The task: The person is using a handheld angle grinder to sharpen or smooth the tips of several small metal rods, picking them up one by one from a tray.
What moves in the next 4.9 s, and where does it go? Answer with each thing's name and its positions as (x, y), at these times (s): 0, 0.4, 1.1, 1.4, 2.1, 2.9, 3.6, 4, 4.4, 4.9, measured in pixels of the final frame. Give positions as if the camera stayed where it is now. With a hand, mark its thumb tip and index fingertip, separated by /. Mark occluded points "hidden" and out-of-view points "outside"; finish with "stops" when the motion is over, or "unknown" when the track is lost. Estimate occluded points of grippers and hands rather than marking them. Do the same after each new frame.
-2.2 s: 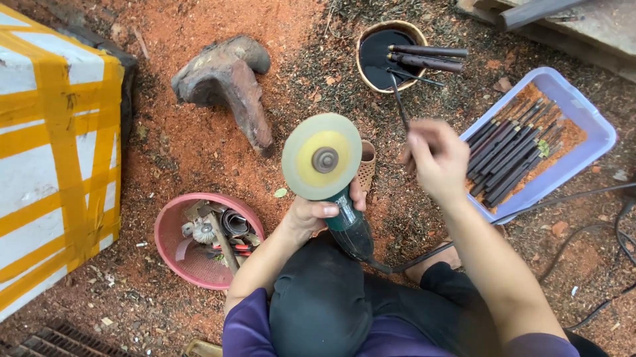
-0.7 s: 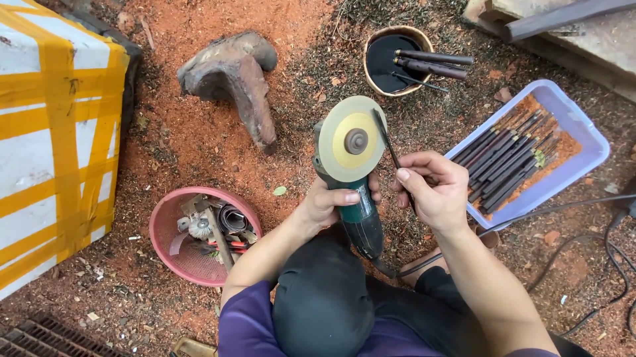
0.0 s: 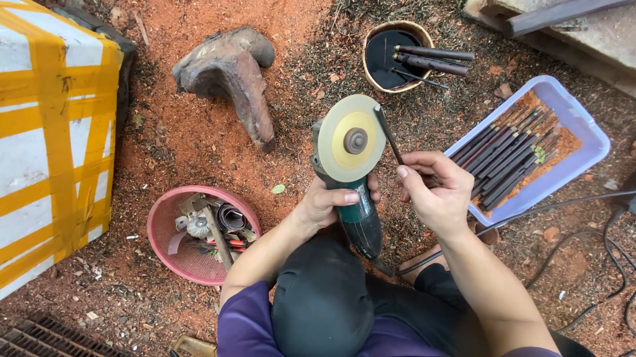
green angle grinder: (350, 183) (350, 183) (351, 183) (352, 184) (351, 185) (351, 186) (351, 186) (350, 185) (349, 183) (333, 182)
thin dark metal rod: (399, 158) (399, 158) (401, 158) (402, 158) (401, 159) (400, 162) (400, 162) (401, 161) (400, 160) (413, 91)
left hand: (356, 203)/(368, 179) (355, 202)/(369, 179) (355, 203)/(372, 170) (356, 204)/(371, 173) (357, 204)/(369, 178) (356, 205)/(369, 178) (356, 205)/(370, 178) (355, 205)/(369, 180) (355, 203)/(369, 180) (336, 197)/(352, 165)
right hand: (405, 170)/(405, 159) (403, 168)/(407, 159) (404, 166)/(409, 158) (405, 166)/(408, 158) (406, 168)/(408, 160) (408, 170)/(407, 163) (408, 169)/(405, 163) (406, 169)/(407, 162) (405, 170)/(407, 162) (411, 90)/(403, 79)

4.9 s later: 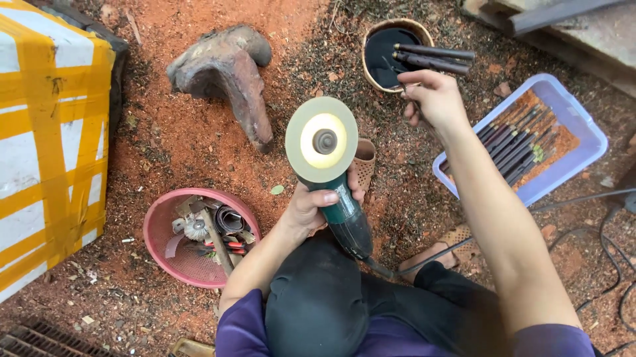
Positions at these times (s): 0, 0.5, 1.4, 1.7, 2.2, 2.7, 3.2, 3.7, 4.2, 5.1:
green angle grinder: (332, 184) (337, 183) (387, 199) (386, 202) (390, 201) (392, 203) (391, 203) (391, 202) (390, 201) (337, 188)
thin dark metal rod: (412, 89) (506, 66) outside outside (598, 177) (580, 181) (578, 184) (577, 186) (572, 186) (490, 86)
left hand: (336, 200)/(351, 167) (338, 201)/(355, 166) (386, 223)/(407, 183) (389, 225)/(410, 183) (394, 225)/(412, 190) (396, 225)/(414, 192) (395, 223)/(412, 191) (395, 223)/(412, 192) (395, 223)/(412, 189) (342, 205)/(356, 171)
right hand: (411, 89)/(403, 77) (487, 72)/(485, 57) outside/(630, 162) outside/(626, 157) (587, 174)/(594, 167) (562, 175)/(573, 171) (554, 176)/(565, 173) (547, 175)/(563, 173) (540, 174)/(552, 173) (492, 81)/(488, 87)

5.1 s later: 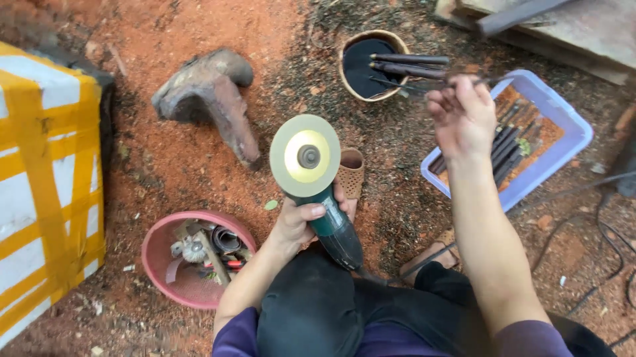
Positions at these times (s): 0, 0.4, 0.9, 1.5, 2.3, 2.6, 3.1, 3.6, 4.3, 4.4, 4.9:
green angle grinder: (318, 196) (334, 198) (339, 201) (359, 203) (359, 204) (359, 203) (360, 204) (360, 204) (326, 199) (326, 198) (345, 201)
thin dark metal rod: (462, 83) (490, 141) (497, 146) (516, 162) (508, 160) (507, 159) (507, 159) (507, 160) (403, 83) (406, 87) (502, 105)
left hand: (323, 213)/(337, 178) (339, 217)/(355, 180) (345, 222)/(360, 184) (365, 222)/(380, 190) (365, 223)/(379, 190) (366, 223)/(379, 191) (366, 224)/(379, 191) (367, 224)/(380, 190) (330, 215)/(342, 186) (329, 214)/(342, 184) (349, 220)/(363, 190)
right hand: (464, 78)/(461, 84) (513, 115)/(498, 121) (522, 126)/(507, 131) (487, 157)/(498, 152) (475, 153)/(487, 150) (476, 152)/(486, 148) (475, 153)/(487, 148) (473, 154)/(486, 150) (391, 85)/(390, 83) (380, 89)/(381, 86) (512, 100)/(499, 104)

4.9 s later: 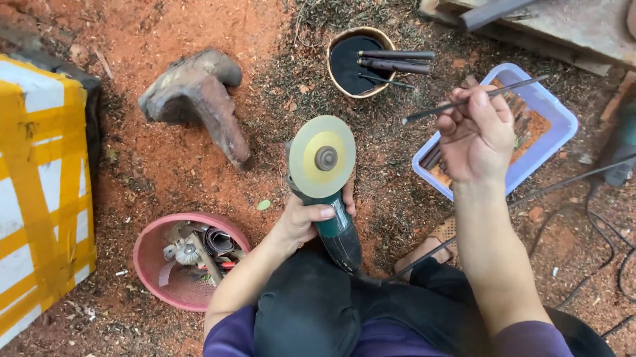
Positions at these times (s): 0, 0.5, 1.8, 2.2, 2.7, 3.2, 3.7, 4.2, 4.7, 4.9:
green angle grinder: (327, 197) (341, 200) (344, 202) (344, 201) (344, 201) (343, 201) (312, 199) (321, 197) (317, 200) (310, 201)
thin dark metal rod: (475, 98) (502, 143) (487, 162) (486, 162) (487, 163) (485, 161) (384, 90) (447, 122) (428, 85) (384, 85)
left hand: (331, 216)/(344, 186) (347, 223)/(360, 187) (352, 222)/(363, 188) (351, 223)/(363, 187) (351, 223)/(363, 187) (349, 222)/(362, 187) (319, 215)/(330, 185) (326, 217)/(338, 183) (322, 220)/(335, 194) (316, 221)/(328, 188)
right hand: (484, 94)/(473, 98) (494, 141)/(493, 132) (461, 156)/(470, 150) (460, 155)/(467, 150) (460, 157)/(468, 150) (455, 155)/(465, 148) (368, 92)/(369, 89) (466, 104)/(454, 109) (412, 85)/(411, 80) (366, 89)/(361, 86)

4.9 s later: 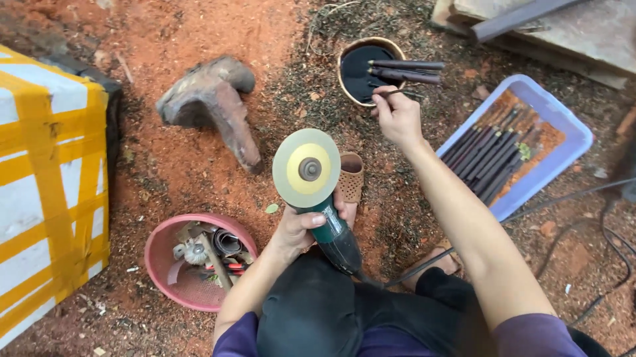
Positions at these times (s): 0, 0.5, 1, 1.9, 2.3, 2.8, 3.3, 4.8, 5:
green angle grinder: (318, 204) (312, 200) (327, 204) (333, 210) (333, 209) (331, 206) (333, 206) (341, 207) (342, 207)
thin dark metal rod: (396, 92) (409, 131) (423, 156) (425, 184) (419, 192) (417, 195) (416, 196) (387, 194) (388, 195)
left hand: (323, 224)/(336, 191) (317, 220)/(330, 184) (333, 228)/(348, 188) (339, 235)/(351, 205) (339, 233)/(353, 204) (337, 230)/(352, 195) (337, 230)/(352, 197) (344, 228)/(357, 202) (346, 228)/(358, 203)
right hand: (377, 96)/(373, 93) (411, 139)/(414, 122) (424, 166)/(426, 153) (430, 190)/(421, 181) (429, 194)/(420, 187) (427, 197)/(419, 188) (424, 202)/(415, 189) (387, 200)/(388, 188) (386, 200)/(389, 187)

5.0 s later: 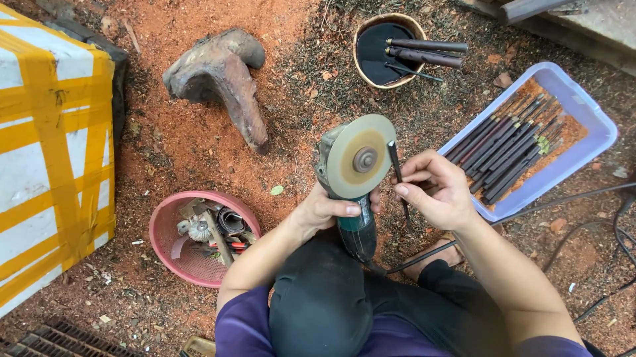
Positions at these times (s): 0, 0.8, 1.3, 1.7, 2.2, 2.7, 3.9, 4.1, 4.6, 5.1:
green angle grinder: (353, 191) (352, 193) (353, 193) (352, 193) (352, 193) (352, 193) (313, 180) stops
thin dark metal rod: (400, 181) (402, 182) (402, 182) (403, 183) (403, 183) (403, 183) (423, 67) stops
chisel with dark wooden handle: (428, 45) (428, 45) (428, 45) (428, 45) (428, 45) (428, 45) (428, 45) (428, 45) (426, 31) outside
left hand: (355, 213)/(370, 187) (355, 215)/(369, 190) (355, 214)/(368, 190) (354, 215)/(369, 189) (354, 215)/(368, 190) (355, 214)/(368, 190) (315, 195)/(330, 160) (312, 195)/(323, 158) (309, 196)/(323, 164) (311, 193)/(326, 158)
right hand: (399, 187)/(402, 173) (402, 185)/(408, 170) (404, 185)/(405, 173) (403, 184)/(401, 173) (403, 185)/(401, 173) (403, 184)/(406, 171) (440, 52)/(433, 30) (442, 50)/(429, 27) (446, 45)/(438, 24) (452, 30)/(464, 28)

